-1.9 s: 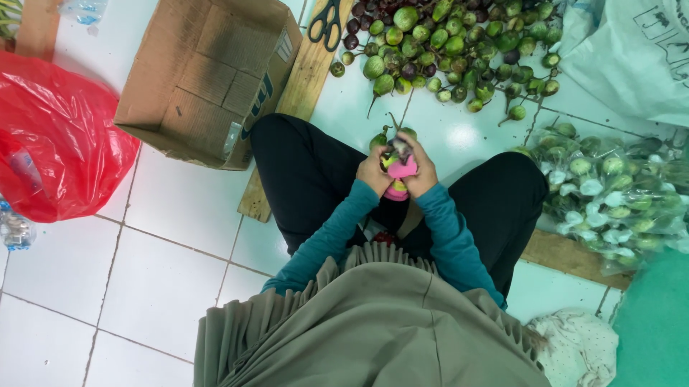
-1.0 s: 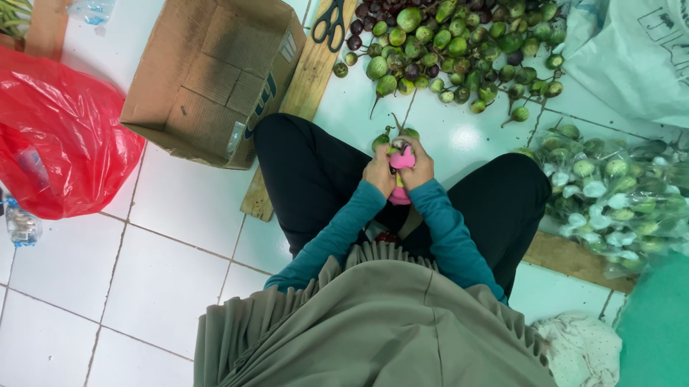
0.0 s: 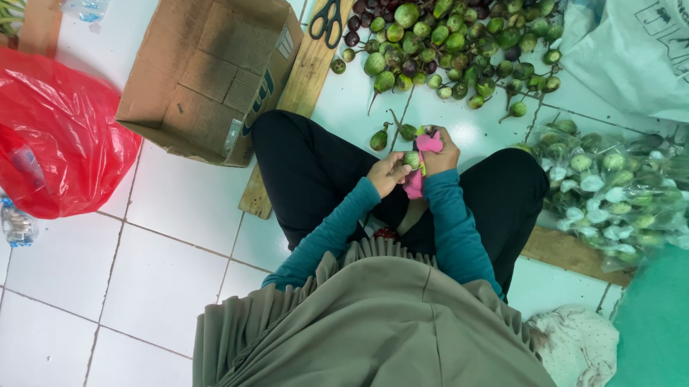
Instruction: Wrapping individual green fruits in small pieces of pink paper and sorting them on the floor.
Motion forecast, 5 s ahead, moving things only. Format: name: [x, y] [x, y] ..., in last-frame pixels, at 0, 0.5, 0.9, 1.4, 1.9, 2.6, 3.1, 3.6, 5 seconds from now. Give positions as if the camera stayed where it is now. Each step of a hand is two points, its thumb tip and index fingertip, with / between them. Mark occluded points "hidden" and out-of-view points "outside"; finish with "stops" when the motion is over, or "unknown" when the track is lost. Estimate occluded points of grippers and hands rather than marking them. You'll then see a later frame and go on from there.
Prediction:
pink cloth with yellow trim: [422, 159] [402, 163] [418, 160] [419, 161] [406, 164] [404, 172] [403, 169] [435, 160] [413, 168]
small round green eggplant: [411, 159] [406, 158] [403, 158] [409, 163] [400, 161] [387, 158] [387, 155] [387, 151] hidden
left hand: [410, 166]/[408, 156] [397, 164]/[402, 164] [396, 162]/[399, 157] [402, 163]/[406, 159] [396, 159]/[401, 161] [381, 147]/[384, 145] [392, 153]/[394, 145] [383, 147]/[387, 136] [405, 157]/[402, 155]
right hand: [422, 134]/[427, 127] [397, 148]/[401, 136] [413, 141]/[419, 132] [413, 140]/[418, 130] [404, 143]/[403, 133] [396, 155]/[400, 140] [398, 155]/[401, 134] [447, 136]/[452, 133] [409, 145]/[423, 128]

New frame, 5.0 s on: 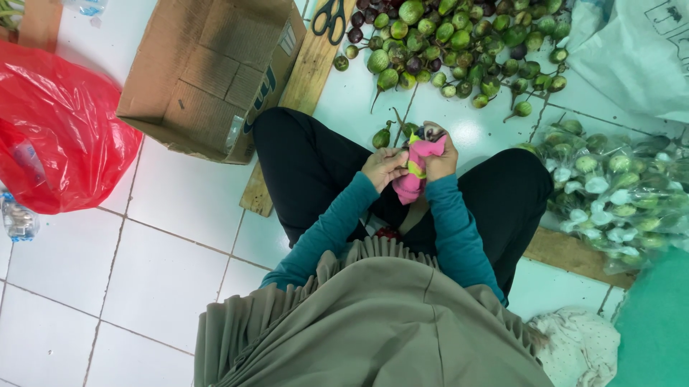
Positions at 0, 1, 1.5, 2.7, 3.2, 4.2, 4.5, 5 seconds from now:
pink cloth with yellow trim: [417, 164] [427, 162] [441, 154] [437, 159] [419, 134] [373, 152] [386, 156] [415, 183]
small round green eggplant: hidden [404, 158] [401, 152] hidden [366, 140] [320, 140] [329, 155] [337, 167]
left hand: [409, 153]/[405, 151] [399, 147]/[403, 155] [396, 144]/[399, 147] [417, 153]/[409, 157] [373, 125]/[362, 130] [317, 124]/[311, 124] [342, 136]/[332, 135] [403, 171]/[399, 172]
right hand: [412, 141]/[427, 124] [412, 140]/[428, 131] [467, 120]/[458, 121] [471, 129]/[454, 112] [463, 142]/[467, 114] [409, 172]/[406, 180] [428, 163]/[425, 142] [413, 195]/[422, 159]

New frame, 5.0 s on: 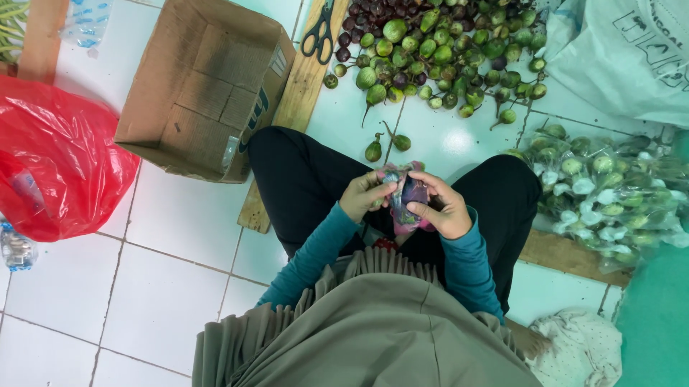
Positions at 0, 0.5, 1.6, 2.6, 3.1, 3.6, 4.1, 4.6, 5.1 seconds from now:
pink cloth with yellow trim: [406, 196] [372, 183] [446, 196] [416, 181] [412, 181] [407, 183] [403, 185] stops
small round green eggplant: [330, 184] [338, 196] [386, 167] hidden hidden [387, 165] [390, 166] [385, 161] [385, 155]
left hand: [395, 185]/[391, 185] [351, 172]/[351, 180] [383, 156]/[391, 155] [385, 154]/[383, 151] [386, 157]/[381, 152] [389, 159]/[385, 152] [392, 160]/[389, 152] [384, 154]/[385, 153] [381, 157]/[380, 143]
right hand: [404, 207]/[411, 172] [398, 224]/[408, 219] [471, 162]/[462, 153] [394, 162]/[404, 152] [392, 157]/[399, 152] [394, 169]/[397, 153] [403, 168]/[394, 153] [393, 163]/[399, 157] [391, 175]/[393, 157]

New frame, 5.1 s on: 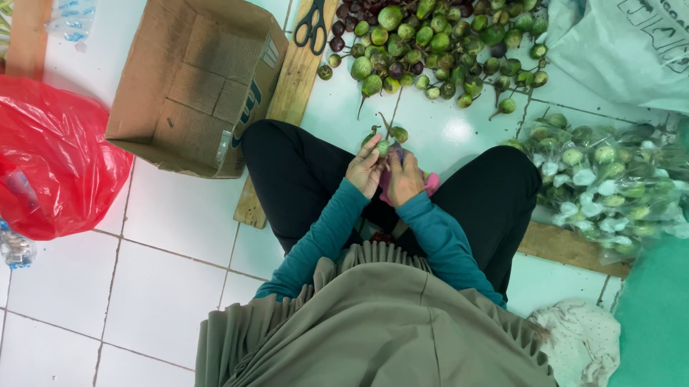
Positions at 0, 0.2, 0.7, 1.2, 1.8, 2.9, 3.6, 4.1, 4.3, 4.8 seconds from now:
left hand: [379, 149]/[378, 134] [384, 151]/[383, 135] [385, 157]/[384, 138] [388, 159]/[388, 143] [382, 151]/[382, 141] [384, 157]/[380, 138] [388, 154]/[387, 137] [384, 153]/[380, 137] [390, 156]/[387, 140] [398, 169]/[387, 138]

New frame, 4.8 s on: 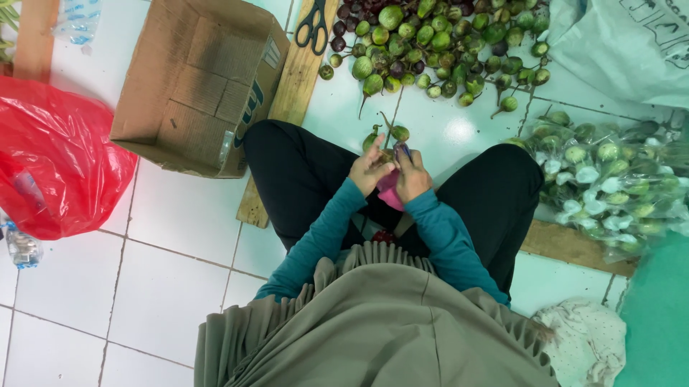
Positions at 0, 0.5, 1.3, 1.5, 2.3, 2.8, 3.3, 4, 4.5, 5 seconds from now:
pink cloth with yellow trim: [393, 183] [395, 186] [399, 190] [408, 180] [521, 180] outside outside [603, 126] [432, 203] [419, 200]
small clear plastic bag: hidden hidden hidden hidden hidden hidden hidden outside [272, 81] [306, 126]
left hand: [399, 165]/[387, 135] [388, 174]/[376, 135] [394, 164]/[375, 125] [389, 164]/[375, 128] [449, 108]/[453, 99] outside outside outside [313, 101]/[322, 93] [345, 153]/[348, 145]
right hand: [402, 165]/[396, 149] [395, 172]/[386, 161] [384, 165]/[394, 158] [411, 148]/[414, 148] [558, 148]/[558, 150] outside outside [625, 67]/[633, 54] [428, 174]/[431, 173] [421, 170]/[424, 173]

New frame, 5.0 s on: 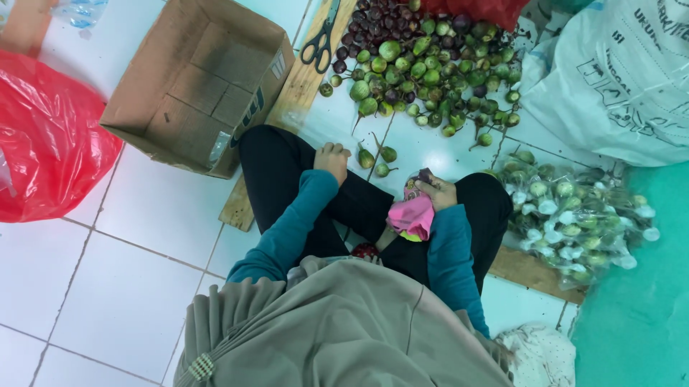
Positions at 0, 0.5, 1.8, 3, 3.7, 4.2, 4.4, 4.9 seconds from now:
pink cloth with yellow trim: [412, 211] [412, 212] [384, 209] [388, 207] [395, 206] [381, 208] stops
small round green eggplant: [382, 170] [382, 168] [373, 178] [376, 184] [374, 175] [374, 177] [373, 180] [377, 183]
left hand: [343, 162]/[347, 156] [384, 176]/[391, 168] [381, 185]/[369, 158] [378, 192]/[371, 160] [377, 176]/[375, 164] [378, 179]/[375, 169] [382, 183]/[378, 172] [384, 188]/[378, 178]
right hand: [416, 183]/[419, 186] [413, 184]/[416, 187] [384, 195]/[381, 176] [393, 195]/[387, 180] [385, 186]/[390, 183] [381, 181]/[385, 180] [381, 190]/[377, 178] [388, 193]/[386, 175]

